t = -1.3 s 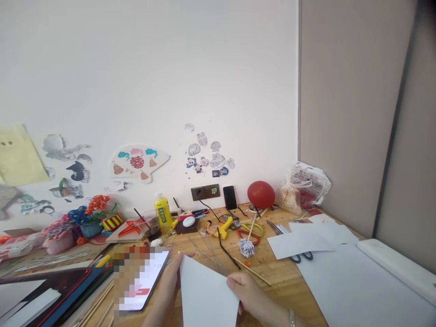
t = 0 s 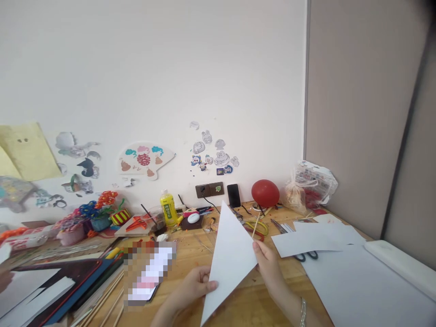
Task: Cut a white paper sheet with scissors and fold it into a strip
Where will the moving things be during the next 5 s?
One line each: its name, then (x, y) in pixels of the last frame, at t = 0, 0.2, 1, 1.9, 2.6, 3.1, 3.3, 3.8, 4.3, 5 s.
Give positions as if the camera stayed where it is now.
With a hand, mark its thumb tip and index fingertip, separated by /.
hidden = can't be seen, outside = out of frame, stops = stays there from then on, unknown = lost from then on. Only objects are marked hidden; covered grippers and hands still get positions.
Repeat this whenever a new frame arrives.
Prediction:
white folded paper sheet: (230, 255) (231, 254) (242, 240) (234, 247) (231, 244) (220, 240) (234, 255) (240, 262) (239, 262) (243, 265)
left hand: (220, 283)/(226, 280) (221, 289)/(224, 289) (219, 279)/(217, 286) (222, 295)/(214, 246) (213, 264)/(215, 247) unknown
right hand: (251, 241)/(245, 245) (255, 239)/(248, 238) (263, 235)/(259, 236) (251, 245)/(247, 244) (251, 245)/(244, 247) (248, 253)/(243, 246) (254, 242)/(249, 237) (260, 234)/(257, 233) (259, 236)/(258, 235) (259, 239)/(259, 235)

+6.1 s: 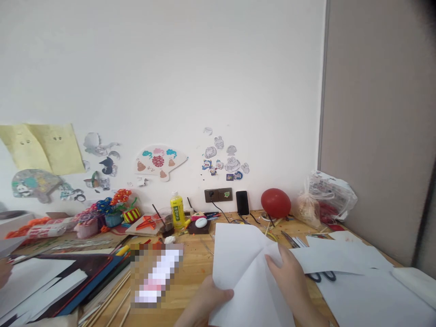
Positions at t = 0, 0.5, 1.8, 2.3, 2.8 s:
white folded paper sheet: (248, 276) (248, 274) (245, 268) (232, 264) (238, 266)
left hand: (234, 295)/(230, 281) (231, 293)/(228, 278) (224, 275)/(220, 270) (212, 263)/(211, 256) (218, 265)/(213, 261)
right hand: (271, 254)/(269, 245) (268, 255)/(267, 242) (268, 256)/(266, 249) (254, 271)/(251, 262) (261, 260)/(257, 258)

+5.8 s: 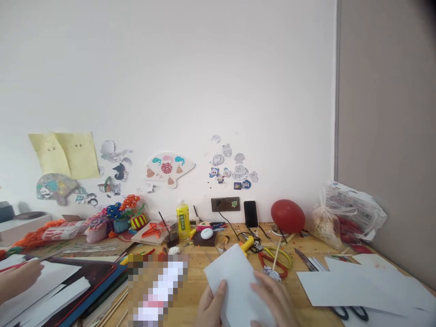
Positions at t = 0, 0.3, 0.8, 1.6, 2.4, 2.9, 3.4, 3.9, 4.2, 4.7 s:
white folded paper sheet: (236, 289) (251, 293) (269, 277) (263, 239) (265, 238) (261, 240) stops
left hand: (226, 280)/(231, 280) (240, 277)/(244, 280) (261, 265)/(263, 263) (232, 228)/(231, 227) (224, 223)/(227, 233) stops
right hand: (255, 312)/(255, 278) (268, 295)/(258, 277) (273, 237)/(272, 242) (302, 213)/(298, 215) (304, 213)/(304, 218) (304, 213)/(304, 222) stops

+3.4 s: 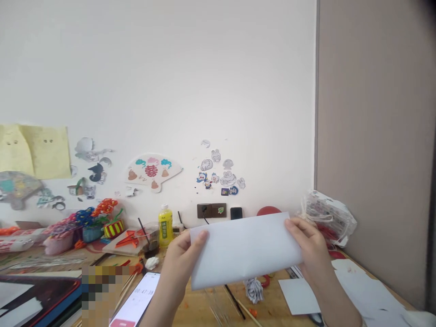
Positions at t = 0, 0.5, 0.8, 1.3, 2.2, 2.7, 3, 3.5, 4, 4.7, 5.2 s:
white folded paper sheet: (244, 250) (245, 250) (244, 250) (242, 250) (249, 249) (248, 248) (196, 221) (242, 229) (241, 228) (239, 226) (238, 226)
left hand: (207, 230)/(208, 241) (206, 231)/(206, 245) (204, 230)/(205, 243) (206, 230)/(206, 242) (204, 230)/(206, 243) (204, 231)/(205, 243) (170, 222)/(168, 230) (213, 230)/(214, 244) (210, 231)/(212, 239) stops
right hand: (285, 221)/(285, 229) (285, 221)/(286, 228) (283, 223)/(284, 229) (284, 222)/(285, 230) (288, 220)/(289, 227) (285, 221)/(285, 226) (266, 225)/(255, 230) (215, 260)/(216, 262) (214, 259)/(213, 267) (224, 252)/(219, 264) (234, 244)/(230, 255)

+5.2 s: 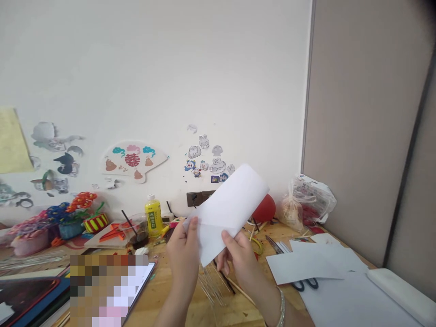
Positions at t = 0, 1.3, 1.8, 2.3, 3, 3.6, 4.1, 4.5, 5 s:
white folded paper sheet: (226, 212) (231, 217) (231, 217) (233, 217) (227, 222) (237, 237) stops
left hand: (197, 218)/(200, 228) (200, 219)/(202, 228) (198, 220)/(201, 228) (198, 220)/(200, 231) (191, 220)/(192, 228) (201, 225)/(195, 239) (204, 227)/(198, 245) (204, 230)/(196, 247) (204, 230)/(193, 248)
right hand: (222, 230)/(218, 241) (240, 220)/(225, 230) (255, 209)/(245, 221) (271, 202)/(263, 210) (270, 208)/(265, 201) (267, 204)/(265, 208) stops

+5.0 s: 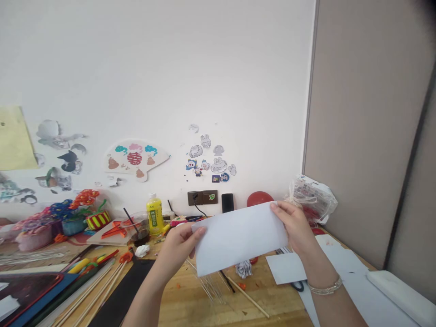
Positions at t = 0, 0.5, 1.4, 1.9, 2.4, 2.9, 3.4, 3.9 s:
white folded paper sheet: (239, 237) (240, 237) (241, 233) (241, 231) (219, 209) (232, 211) (234, 211) (238, 216)
left hand: (205, 228)/(194, 246) (205, 227)/(195, 247) (204, 223)/(204, 233) (201, 221)/(204, 225) (190, 217)/(194, 216) (201, 219)/(206, 223) stops
right hand: (271, 204)/(267, 207) (271, 203)/(267, 205) (270, 203)/(265, 205) (265, 203)/(262, 206) (223, 241)/(222, 239) (206, 259)/(200, 270) (210, 252)/(202, 263) (231, 227)/(223, 239)

